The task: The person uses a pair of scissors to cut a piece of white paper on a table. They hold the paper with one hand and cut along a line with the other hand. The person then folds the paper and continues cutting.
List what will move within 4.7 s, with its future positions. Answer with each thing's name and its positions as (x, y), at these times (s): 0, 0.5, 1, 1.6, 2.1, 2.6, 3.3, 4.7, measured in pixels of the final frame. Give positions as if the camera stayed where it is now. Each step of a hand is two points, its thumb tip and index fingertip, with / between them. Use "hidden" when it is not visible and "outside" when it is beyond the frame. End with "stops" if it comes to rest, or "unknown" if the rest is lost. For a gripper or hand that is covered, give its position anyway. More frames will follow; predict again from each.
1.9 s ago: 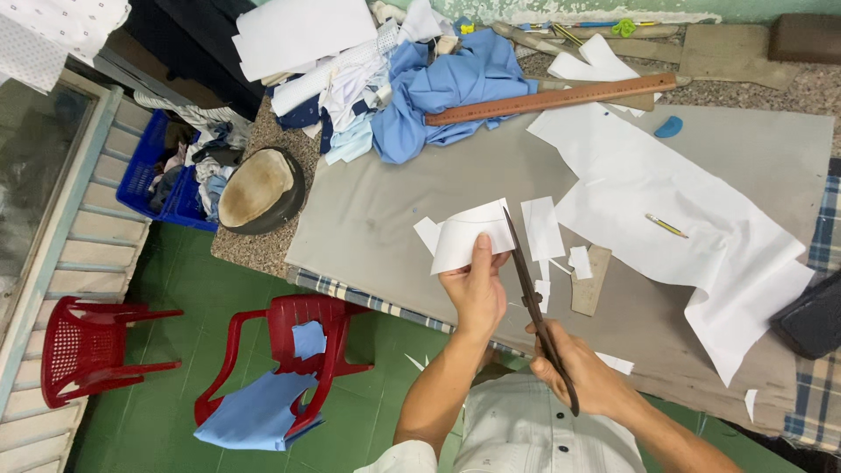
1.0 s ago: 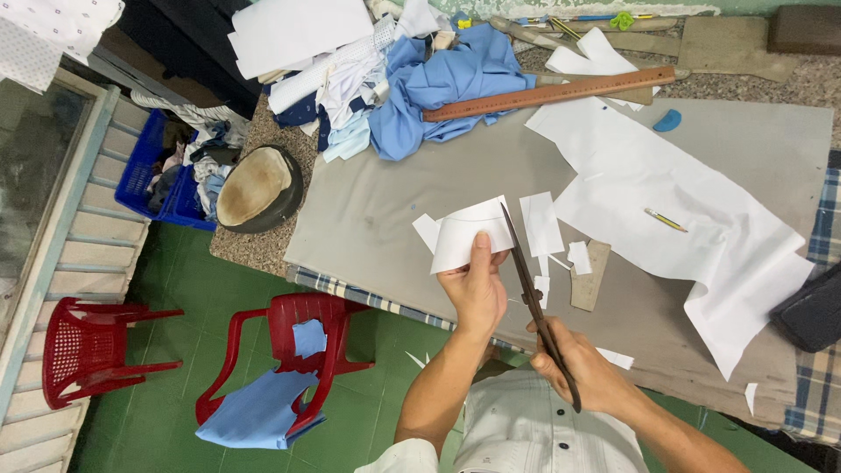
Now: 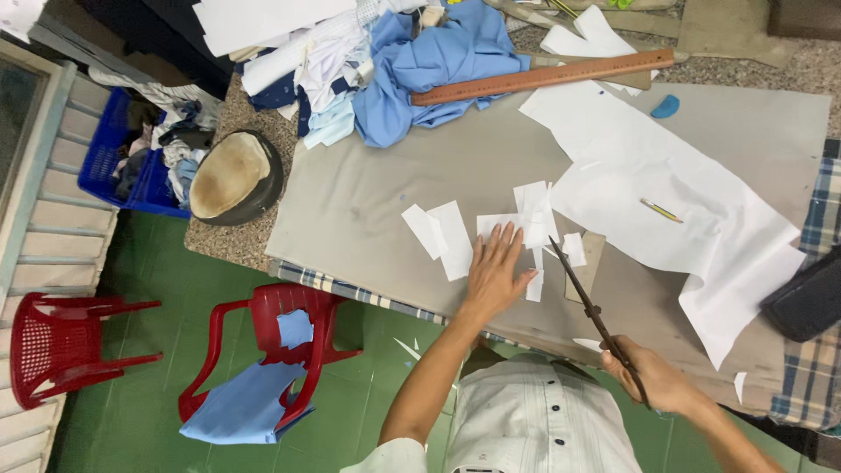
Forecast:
large black tailor's scissors: (593, 311) (581, 345) (602, 312) (567, 193) (612, 191) (608, 236) (585, 275) (546, 306)
white paper piece with pencil curve: (498, 230) (484, 265) (493, 248) (525, 282) stops
folded white paper pattern piece: (451, 240) (451, 240) (451, 240) (531, 236) (523, 223) (503, 273) (460, 229) (479, 234)
left hand: (535, 270)/(521, 230) (513, 311)/(499, 273) (515, 277)/(520, 252) (527, 270)/(540, 216) (521, 292)/(551, 249) (510, 302)/(528, 279) (487, 237)/(461, 211) (506, 236)/(493, 221)
right hand: (601, 354)/(608, 365) (597, 384)/(613, 400) (604, 364)/(610, 348) (531, 261)/(564, 225) (533, 252)/(560, 234) (538, 299)/(566, 280) (572, 345)/(562, 297) (546, 373)/(537, 343)

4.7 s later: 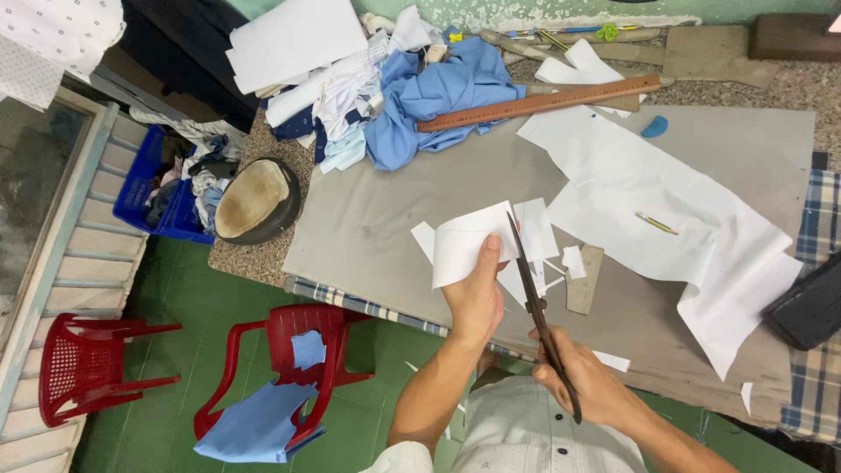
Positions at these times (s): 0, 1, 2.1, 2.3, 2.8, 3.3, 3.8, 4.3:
large black tailor's scissors: (536, 306) (579, 250) (527, 318) (522, 306) (518, 304) (517, 313) (513, 307) (516, 306)
folded white paper pattern piece: (474, 243) (524, 301) (445, 219) (456, 232) (454, 253) stops
left hand: (493, 238)/(482, 226) (517, 300)/(527, 288) (441, 232)/(426, 207) (455, 237)/(439, 219) (458, 253)/(449, 232) (454, 247)/(436, 228) (459, 251)/(443, 236) (462, 251)/(446, 236)
right hand: (537, 368)/(531, 344) (562, 310)/(561, 288) (536, 374)/(525, 364) (548, 368)/(513, 336) (530, 365)/(517, 342) (526, 370)/(514, 356) (519, 368)/(509, 336) (522, 367)/(513, 339)

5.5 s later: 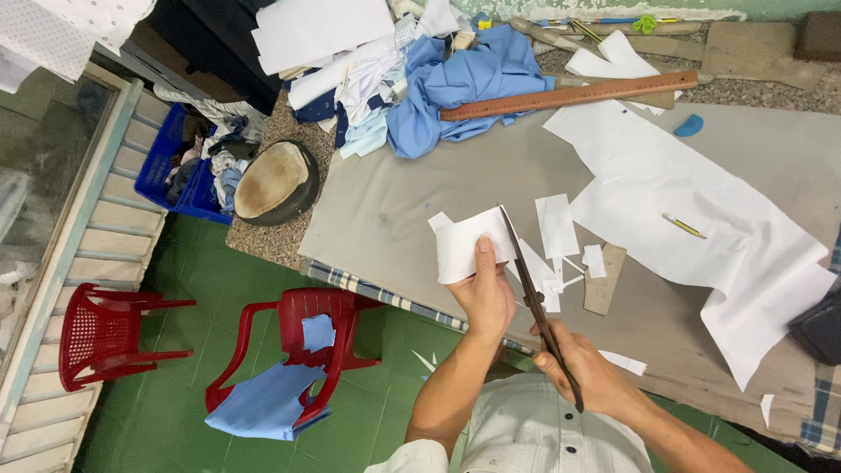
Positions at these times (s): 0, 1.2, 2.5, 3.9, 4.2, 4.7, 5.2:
large black tailor's scissors: (535, 301) (576, 271) (570, 393) (495, 385) (483, 381) (483, 374) (484, 373)
folded white paper pattern piece: (474, 244) (481, 284) (491, 278) (496, 274) stops
left hand: (484, 243)/(467, 226) (481, 250)/(477, 238) (493, 320)/(495, 280) (486, 285)/(495, 259) (487, 279)/(501, 261) stops
right hand: (535, 354)/(532, 336) (573, 303)/(591, 293) (555, 426)/(554, 443) (501, 404)/(486, 438) (460, 404)/(461, 409) (458, 394)/(462, 397) (459, 395)/(466, 396)

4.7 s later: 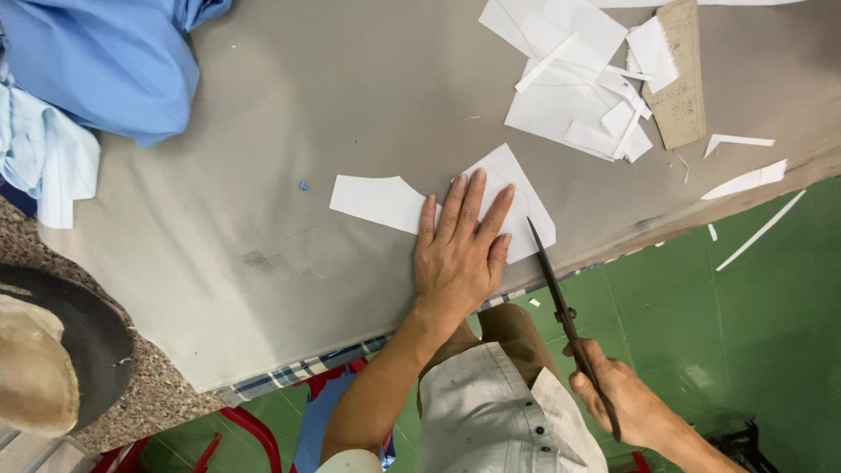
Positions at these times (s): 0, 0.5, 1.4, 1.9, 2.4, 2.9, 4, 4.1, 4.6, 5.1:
large black tailor's scissors: (565, 317) (565, 314) (563, 316) (563, 317) (557, 318) (551, 320) (542, 303) (541, 302) (538, 305) (537, 307)
right hand: (571, 377)/(564, 361) (570, 375)/(568, 358) (567, 377)/(563, 365) (567, 374)/(565, 366) (560, 373)/(559, 366) (549, 373)/(553, 370) (543, 359)/(536, 354) (541, 360)/(533, 353) (534, 359)/(535, 362) (535, 366)/(525, 361)

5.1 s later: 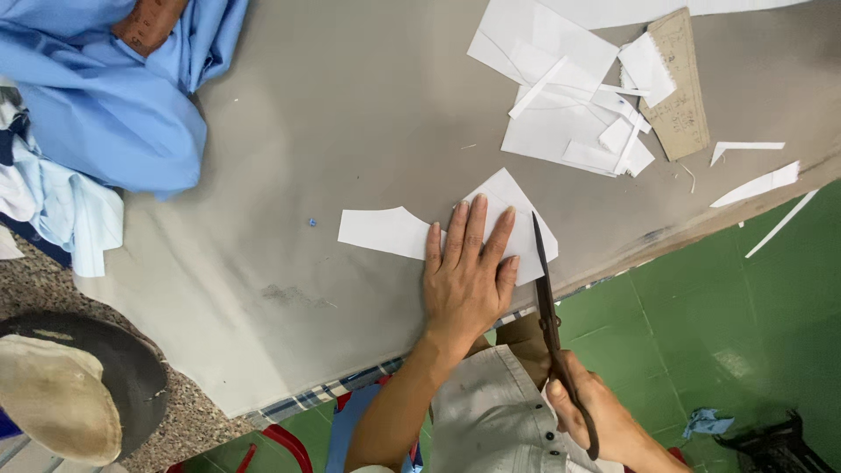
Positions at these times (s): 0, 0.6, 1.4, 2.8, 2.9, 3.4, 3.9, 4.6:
large black tailor's scissors: (549, 323) (660, 305) (603, 336) (584, 327) (584, 326) (577, 329) (569, 332) (564, 316)
folded white paper pattern piece: (514, 226) (516, 227) (528, 248) stops
left hand: (515, 256)/(510, 210) (531, 275)/(513, 207) (523, 261)/(527, 218) (518, 255)/(525, 214) (518, 255)/(525, 214) (518, 258)/(524, 213) (518, 256)/(525, 214) (520, 260)/(517, 209)
right hand: (550, 385)/(541, 377) (640, 354)/(621, 343) (627, 395)/(602, 373) (596, 382)/(594, 373) (595, 381)/(595, 371) (583, 385)/(588, 382) (571, 387)/(575, 384) (566, 377)/(570, 369)

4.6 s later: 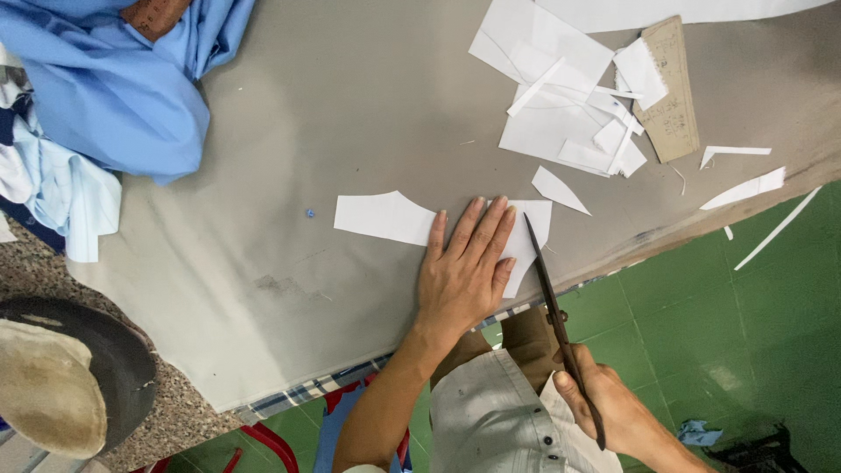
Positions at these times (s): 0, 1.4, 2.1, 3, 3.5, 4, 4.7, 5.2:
large black tailor's scissors: (556, 317) (542, 315) (539, 312) (658, 54) (625, 20) stops
folded white paper pattern piece: (522, 243) (522, 243) (522, 243) (503, 213) (579, 246) (542, 232) stops
left hand: (515, 258)/(512, 208) (515, 254)/(514, 207) (515, 254)/(512, 207) (522, 227)/(505, 187) (580, 241)/(563, 250) (584, 289)/(552, 234) (584, 296)/(556, 233) (585, 291)/(560, 233)
right hand: (557, 378)/(561, 370) (537, 372)/(537, 368) (536, 367)/(529, 354) (696, 127)/(705, 63) (653, 239)/(650, 217) (591, 279)/(568, 236) (603, 259)/(598, 235) (592, 284)/(576, 239)

